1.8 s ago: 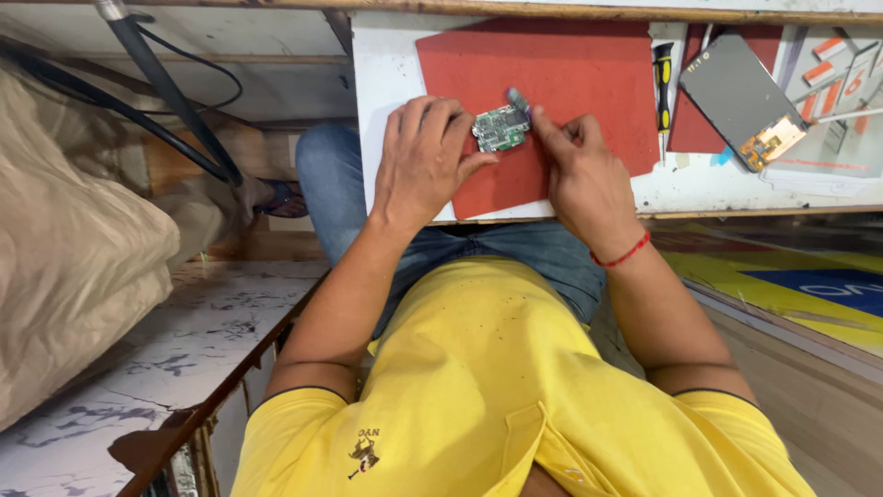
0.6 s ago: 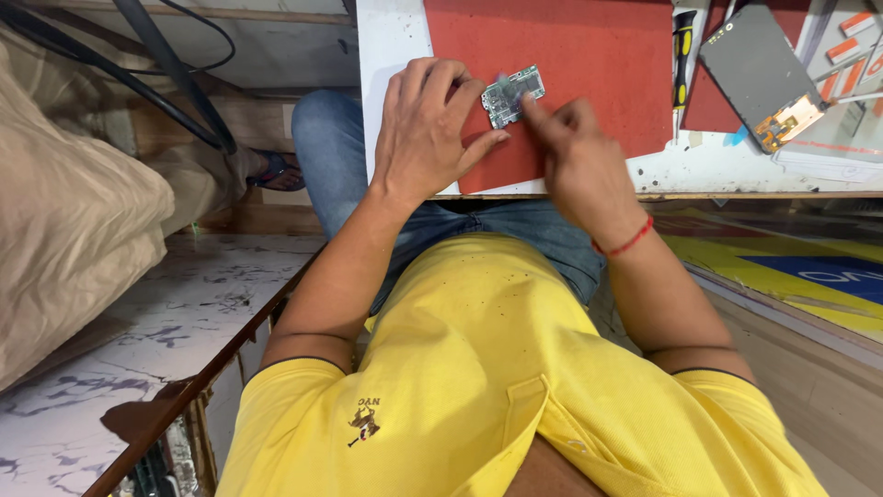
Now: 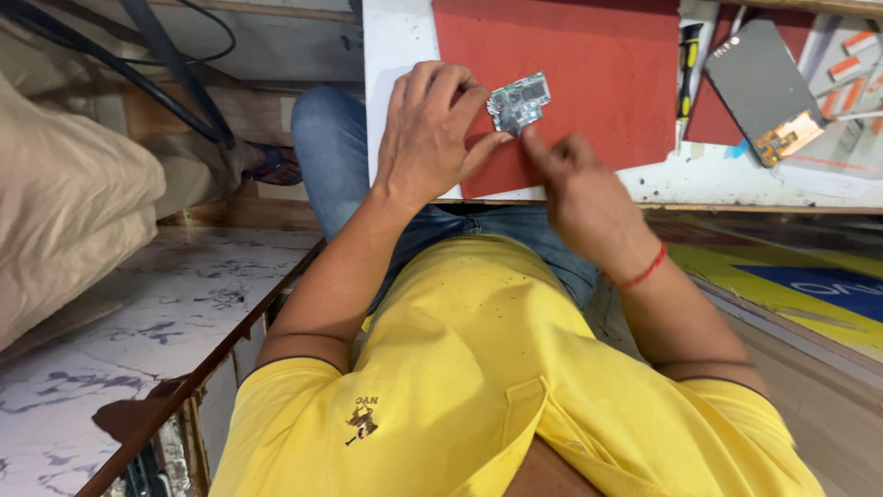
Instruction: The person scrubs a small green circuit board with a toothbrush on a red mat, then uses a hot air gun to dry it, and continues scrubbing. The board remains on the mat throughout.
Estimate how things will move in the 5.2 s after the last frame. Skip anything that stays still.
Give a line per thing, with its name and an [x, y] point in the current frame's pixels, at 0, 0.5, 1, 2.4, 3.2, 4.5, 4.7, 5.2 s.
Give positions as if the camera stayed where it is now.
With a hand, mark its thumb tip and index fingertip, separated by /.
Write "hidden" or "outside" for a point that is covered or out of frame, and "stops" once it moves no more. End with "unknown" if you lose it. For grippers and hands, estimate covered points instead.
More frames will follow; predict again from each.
purple toothbrush: [524, 130] [525, 116] [514, 127] [547, 99] [525, 128] [550, 107] [522, 139] [524, 126]
small green circuit board: [519, 104] [521, 102] [521, 104] [513, 117] [511, 127] [517, 120] stops
left hand: [504, 139]/[485, 95] [505, 147]/[485, 94] [503, 145]/[486, 96] [499, 157]/[485, 110] [504, 162]/[486, 111] [508, 156]/[488, 113] stops
right hand: [557, 172]/[529, 123] [560, 160]/[530, 115] [542, 164]/[518, 120] [569, 161]/[551, 109] [547, 168]/[531, 129] [575, 163]/[557, 118] [556, 172]/[527, 132] [562, 166]/[530, 123]

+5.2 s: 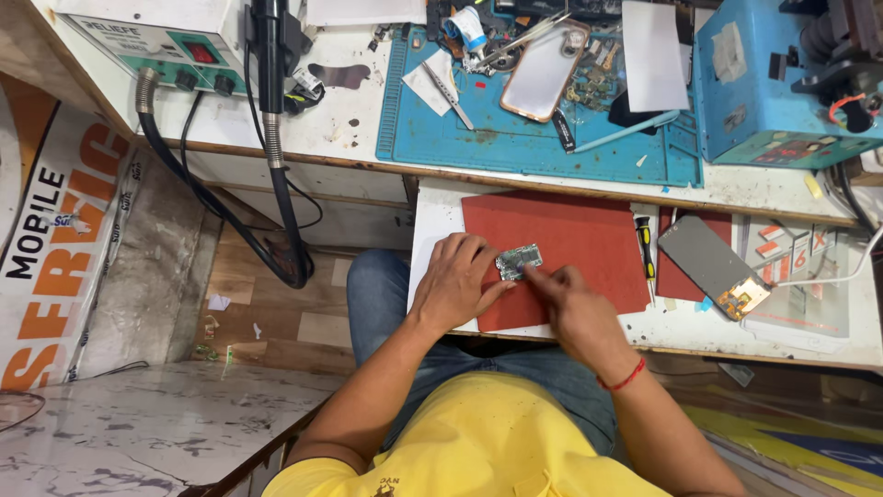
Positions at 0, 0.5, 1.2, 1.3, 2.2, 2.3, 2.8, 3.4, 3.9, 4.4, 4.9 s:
purple toothbrush: [524, 268] [518, 273] [532, 263] [517, 277] [528, 254] [513, 271] [518, 272] [525, 245] [521, 274] [506, 280] [522, 272]
right hand: [556, 300]/[529, 266] [549, 303]/[528, 271] [557, 296]/[534, 261] [550, 307]/[523, 274] [555, 290]/[531, 257] [544, 300]/[518, 270] [546, 300]/[524, 268] [546, 289]/[533, 257] [544, 302]/[523, 267] [542, 311]/[515, 279] [540, 297]/[524, 271]

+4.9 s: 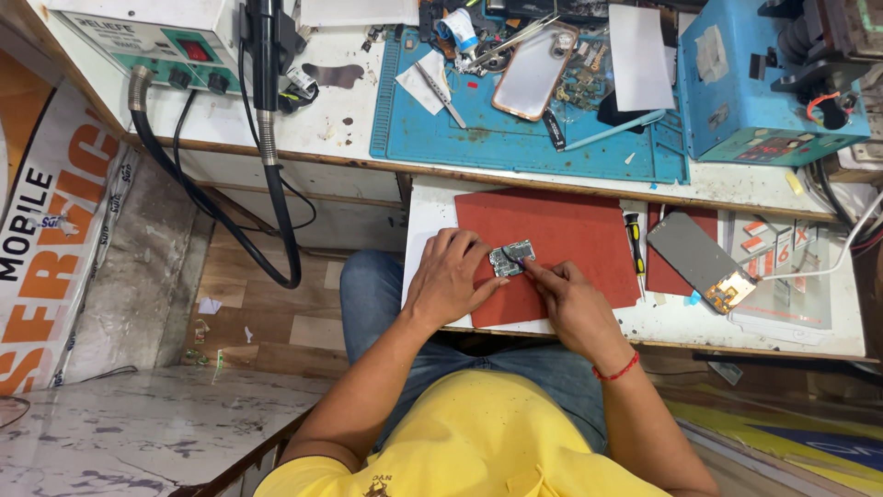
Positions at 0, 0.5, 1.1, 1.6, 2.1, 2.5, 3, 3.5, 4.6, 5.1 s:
purple toothbrush: [521, 262] [518, 263] [525, 256] [509, 273] [513, 268] [540, 241] [540, 239] [527, 250] [539, 240] [532, 256]
right hand: [540, 287]/[523, 262] [544, 290]/[526, 261] [544, 286]/[530, 255] [543, 301]/[517, 269] [547, 299]/[521, 264] [557, 276]/[543, 248] [559, 278]/[545, 249] [546, 278]/[530, 252] [556, 276]/[541, 246] [557, 287]/[535, 254]

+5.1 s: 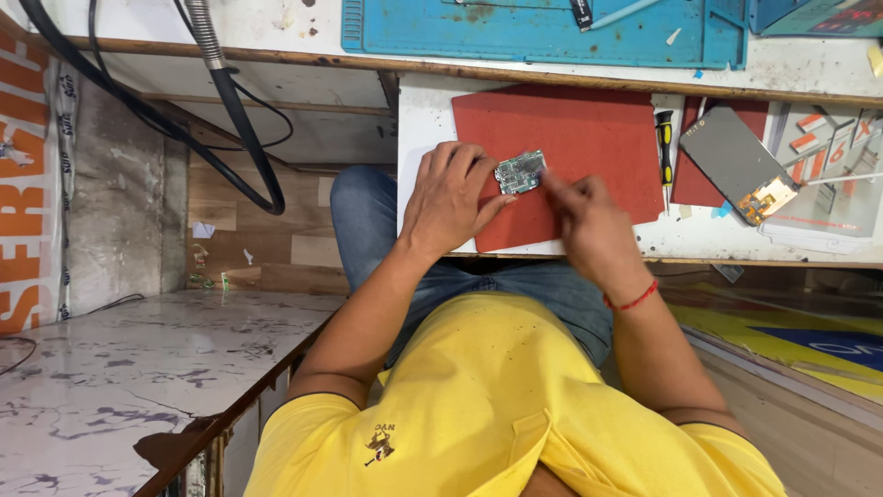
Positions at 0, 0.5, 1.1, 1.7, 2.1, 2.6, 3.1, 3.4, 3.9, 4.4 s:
purple toothbrush: [542, 175] [540, 162] [541, 162] [511, 184] [545, 155] [534, 158] [512, 182] [517, 171] [511, 178] [511, 188]
right hand: [569, 211]/[546, 173] [558, 204]/[541, 169] [566, 207]/[546, 169] [547, 215]/[516, 179] [568, 201]/[548, 162] [547, 195]/[535, 161] [543, 210]/[517, 175] [556, 210]/[522, 174] [549, 214]/[522, 174] [539, 218]/[516, 181]

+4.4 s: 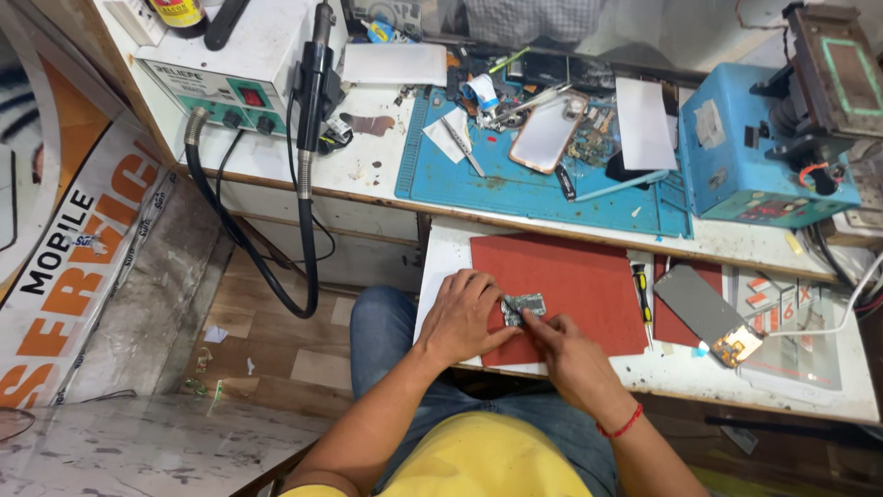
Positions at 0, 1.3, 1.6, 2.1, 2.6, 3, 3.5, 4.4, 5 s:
purple toothbrush: [521, 312] [544, 299] [546, 292] [542, 293] [531, 305] [546, 287] [548, 289] [518, 312] [539, 289]
right hand: [547, 341]/[526, 307] [564, 336]/[549, 303] [561, 329]/[551, 298] [569, 329]/[549, 297] [562, 339]/[533, 304] [570, 329]/[549, 294] [568, 320]/[552, 290] [549, 344]/[527, 311] [560, 328]/[544, 297]

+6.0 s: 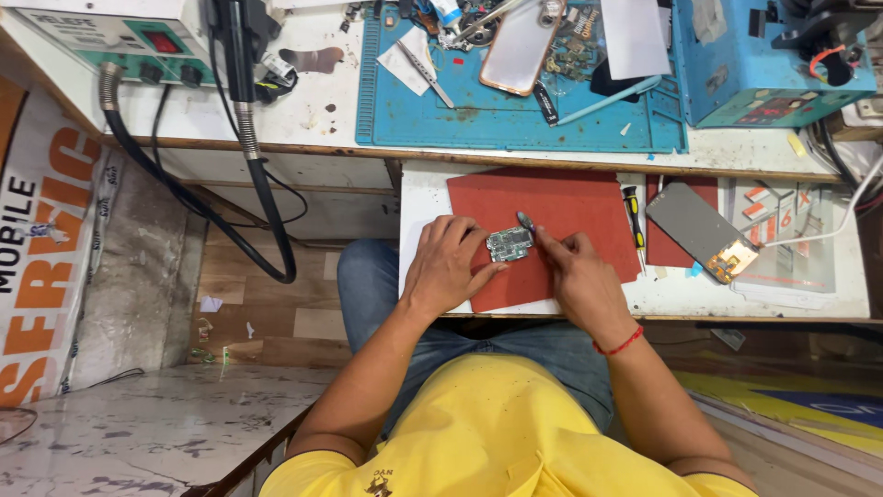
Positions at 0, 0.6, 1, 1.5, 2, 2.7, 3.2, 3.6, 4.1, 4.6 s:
purple toothbrush: [533, 229] [508, 255] [532, 231] [533, 231] [532, 230] [515, 246] [518, 248] [521, 244] [526, 232] [529, 230]
right hand: [552, 267]/[537, 236] [550, 281]/[523, 246] [555, 269]/[538, 238] [559, 268]/[538, 236] [554, 269]/[533, 235] [537, 276]/[518, 248] [544, 279]/[521, 246] [551, 277]/[521, 242] [550, 268]/[534, 236] [550, 265]/[532, 235]

